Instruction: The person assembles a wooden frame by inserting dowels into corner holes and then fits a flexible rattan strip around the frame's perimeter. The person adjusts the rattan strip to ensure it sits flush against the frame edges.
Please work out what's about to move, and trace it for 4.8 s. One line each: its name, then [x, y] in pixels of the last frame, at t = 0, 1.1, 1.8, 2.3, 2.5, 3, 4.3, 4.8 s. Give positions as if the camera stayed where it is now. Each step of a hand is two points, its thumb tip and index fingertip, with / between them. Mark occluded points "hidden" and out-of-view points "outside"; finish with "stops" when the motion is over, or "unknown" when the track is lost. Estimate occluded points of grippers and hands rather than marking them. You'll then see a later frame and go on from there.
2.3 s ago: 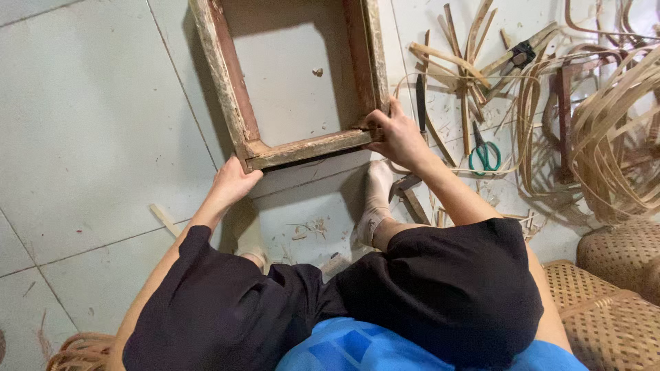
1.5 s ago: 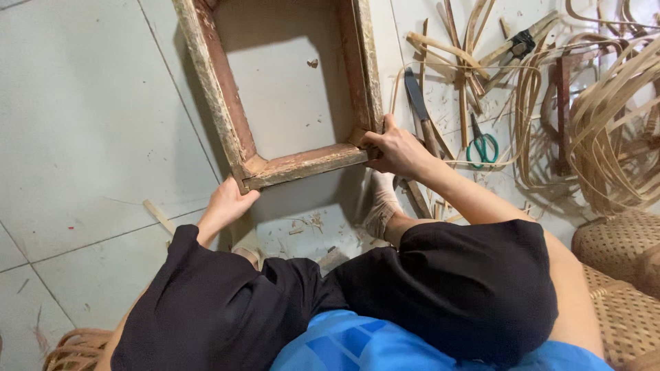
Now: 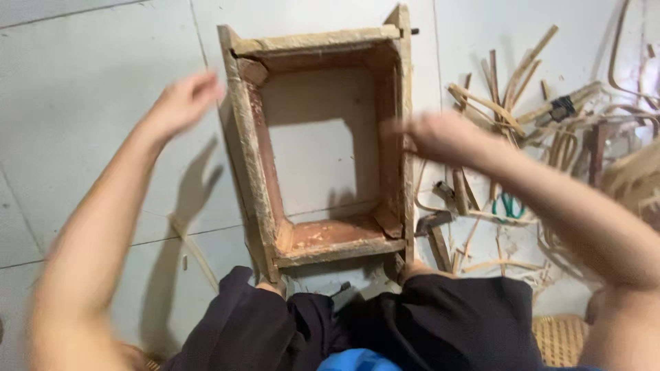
rectangular wooden frame: [322, 149] [321, 144] [323, 136] [324, 142] [325, 141] [322, 153] [325, 150] [328, 154]
left hand: [230, 90]/[220, 77] [310, 48]/[301, 32] [329, 45]/[325, 29] [245, 24]/[208, 23] [249, 22]/[223, 27] [253, 30]/[240, 30] [258, 28]/[248, 25] [256, 36]/[242, 29]
right hand: [408, 149]/[390, 133] [376, 64]/[421, 4] [393, 69]/[409, 32] [418, 58]/[395, 49] [416, 58]/[397, 49] [423, 53]/[403, 47] [425, 50]/[408, 45] [425, 48]/[409, 43]

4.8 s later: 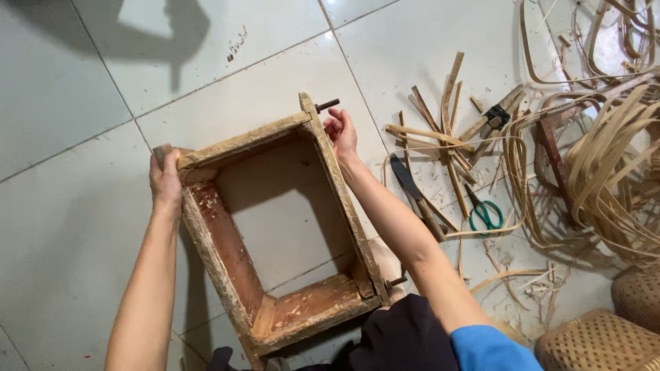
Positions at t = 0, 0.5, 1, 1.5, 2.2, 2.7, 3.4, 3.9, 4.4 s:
rectangular wooden frame: [280, 229] [275, 226] [276, 228] [275, 228] [277, 233] [280, 239] [262, 236] [264, 235] [264, 231]
left hand: [174, 151]/[163, 145] [172, 148]/[166, 142] [174, 150]/[162, 143] [168, 149]/[157, 146] [171, 155]/[158, 148] [174, 156]/[156, 145] [254, 361]/[251, 345] [250, 350]/[242, 330] [260, 356]/[243, 337]
right hand: [344, 104]/[329, 102] [343, 104]/[329, 104] [342, 102]/[326, 100] [311, 95]/[310, 91] [313, 121]/[323, 124] [317, 109]/[322, 110] [372, 317]/[364, 287] [356, 299]/[359, 255] [365, 301]/[353, 290]

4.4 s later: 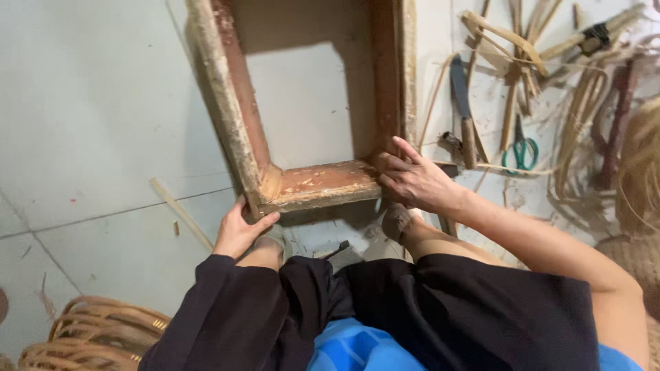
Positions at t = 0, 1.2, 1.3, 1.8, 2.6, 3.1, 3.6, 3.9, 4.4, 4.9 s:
rectangular wooden frame: [304, 82] [282, 56] [279, 55] [280, 48] [280, 51] [278, 52] [279, 52] [275, 51] [278, 21] outside
left hand: [276, 216]/[257, 196] [263, 203]/[244, 178] [261, 203]/[242, 179] [262, 202]/[243, 178] [262, 216]/[243, 181] [259, 216]/[243, 184] [258, 216]/[242, 184] [258, 216]/[243, 185] [252, 192]/[242, 163] [243, 150]/[217, 134]
right hand: [398, 187]/[388, 173] [443, 162]/[414, 160] [441, 166]/[422, 161] [434, 165]/[422, 158] [431, 163]/[415, 162] [438, 162]/[413, 157] [439, 165]/[416, 161] [435, 163]/[421, 153] [419, 138]/[404, 140] [433, 103]/[414, 95]

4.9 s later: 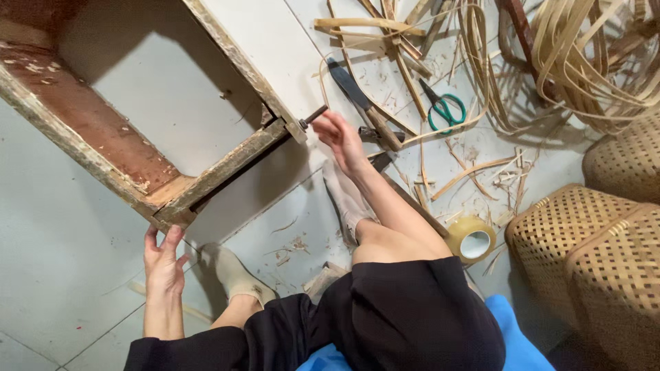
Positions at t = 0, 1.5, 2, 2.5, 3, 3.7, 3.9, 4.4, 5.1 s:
rectangular wooden frame: [134, 72] [147, 73] [145, 66] [139, 69] [135, 67] [146, 67] [151, 68] [153, 75] [156, 76]
dark metal socket wrench: [373, 135] hidden [374, 117] [359, 97] [335, 108] [343, 102] [345, 100] [338, 102] [351, 101]
left hand: [176, 230]/[157, 222] [184, 231]/[165, 213] [180, 227]/[170, 214] [180, 228]/[184, 221] [181, 228]/[188, 222] [181, 222]/[187, 213] [182, 225]/[190, 218] [180, 228]/[188, 216] [187, 232]/[192, 222]
right hand: [336, 113]/[319, 112] [307, 115]/[304, 111] [347, 107]/[350, 100] [349, 107]/[349, 91] [314, 123]/[304, 108] [312, 124]/[308, 121] [320, 115]/[317, 111] [311, 122]/[304, 113] [317, 120]/[326, 123]

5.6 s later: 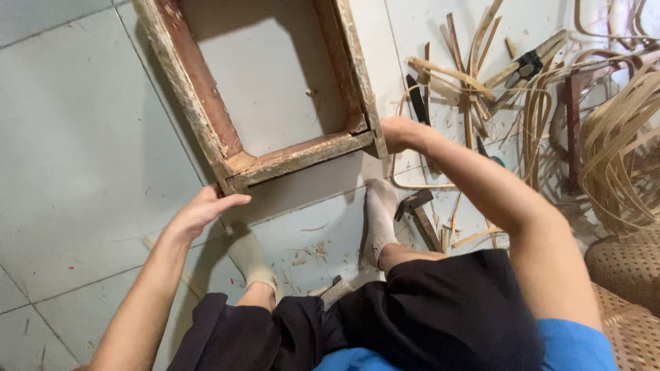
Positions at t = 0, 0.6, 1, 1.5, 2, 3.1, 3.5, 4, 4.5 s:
rectangular wooden frame: [263, 62] [264, 103] [260, 113] [262, 104] [258, 103] [258, 103] [276, 119] [280, 120] [288, 129]
dark metal socket wrench: [410, 149] [412, 170] [411, 172] [411, 175] [411, 171] [441, 142] outside outside outside
small wooden corner block: [354, 124] [354, 124] [354, 124] [318, 141] [346, 159] [370, 173] stops
left hand: [244, 200]/[244, 194] [257, 240]/[253, 244] [266, 238]/[214, 183] [299, 150]/[302, 136] [335, 166]/[332, 174] [229, 49]/[219, 24] [177, 6]/[182, 16] [178, 12]/[185, 19] [178, 15]/[179, 27]
right hand: [372, 148]/[374, 144] [385, 185]/[390, 182] [382, 196]/[381, 191] [385, 190]/[392, 184] [385, 176]/[384, 171] [436, 158]/[425, 145] outside outside outside

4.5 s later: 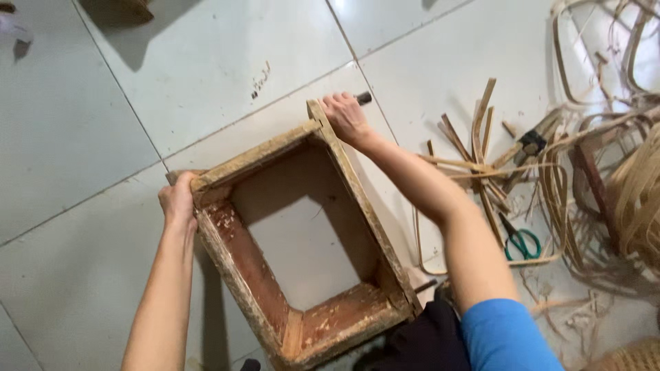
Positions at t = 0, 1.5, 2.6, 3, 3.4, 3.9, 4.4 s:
rectangular wooden frame: [301, 242] [303, 241] [302, 241] [304, 242] [294, 241] [263, 220] [261, 224]
dark metal socket wrench: [349, 104] [357, 97] [357, 102] [360, 107] [354, 102] [447, 256] [427, 285]
left hand: [193, 175]/[194, 182] [193, 174]/[199, 178] [194, 175]/[198, 180] [198, 176]/[201, 184] [196, 172]/[202, 176] [260, 360]/[254, 340] [271, 369]/[270, 350]
right hand: [326, 111]/[323, 104] [318, 106]/[325, 108] [325, 115]/[334, 118] [334, 108]/[334, 104] [326, 119]/[326, 117] [439, 268]/[421, 251] [414, 294]/[401, 281]

